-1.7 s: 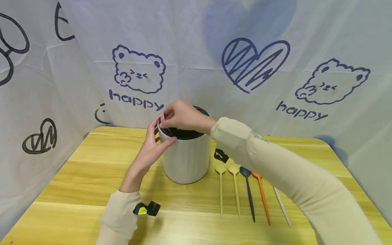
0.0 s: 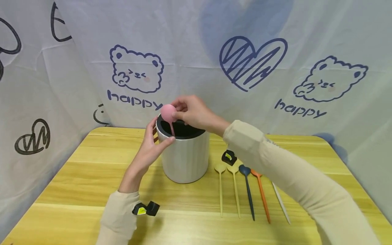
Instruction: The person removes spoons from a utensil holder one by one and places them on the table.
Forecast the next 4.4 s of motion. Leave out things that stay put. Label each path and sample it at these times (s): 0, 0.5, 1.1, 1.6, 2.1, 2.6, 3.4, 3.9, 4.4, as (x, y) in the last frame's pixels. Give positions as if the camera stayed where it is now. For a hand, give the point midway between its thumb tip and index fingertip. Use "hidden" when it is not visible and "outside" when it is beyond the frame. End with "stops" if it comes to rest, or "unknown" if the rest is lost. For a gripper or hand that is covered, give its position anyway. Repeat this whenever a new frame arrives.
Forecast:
pink plastic spoon: (171, 126) (175, 120) (181, 101) (189, 97) (194, 113) (196, 137) (206, 162) (216, 175) (227, 184)
right hand: (171, 113) (176, 102) (185, 79) (193, 70) (195, 86) (197, 111) (204, 134) (212, 146) (222, 154)

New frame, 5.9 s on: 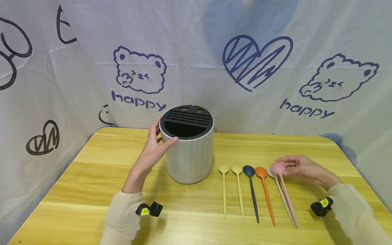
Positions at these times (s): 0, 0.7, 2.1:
pink plastic spoon: (285, 191) (295, 191) (295, 194)
right hand: (274, 165) (282, 166) (280, 169)

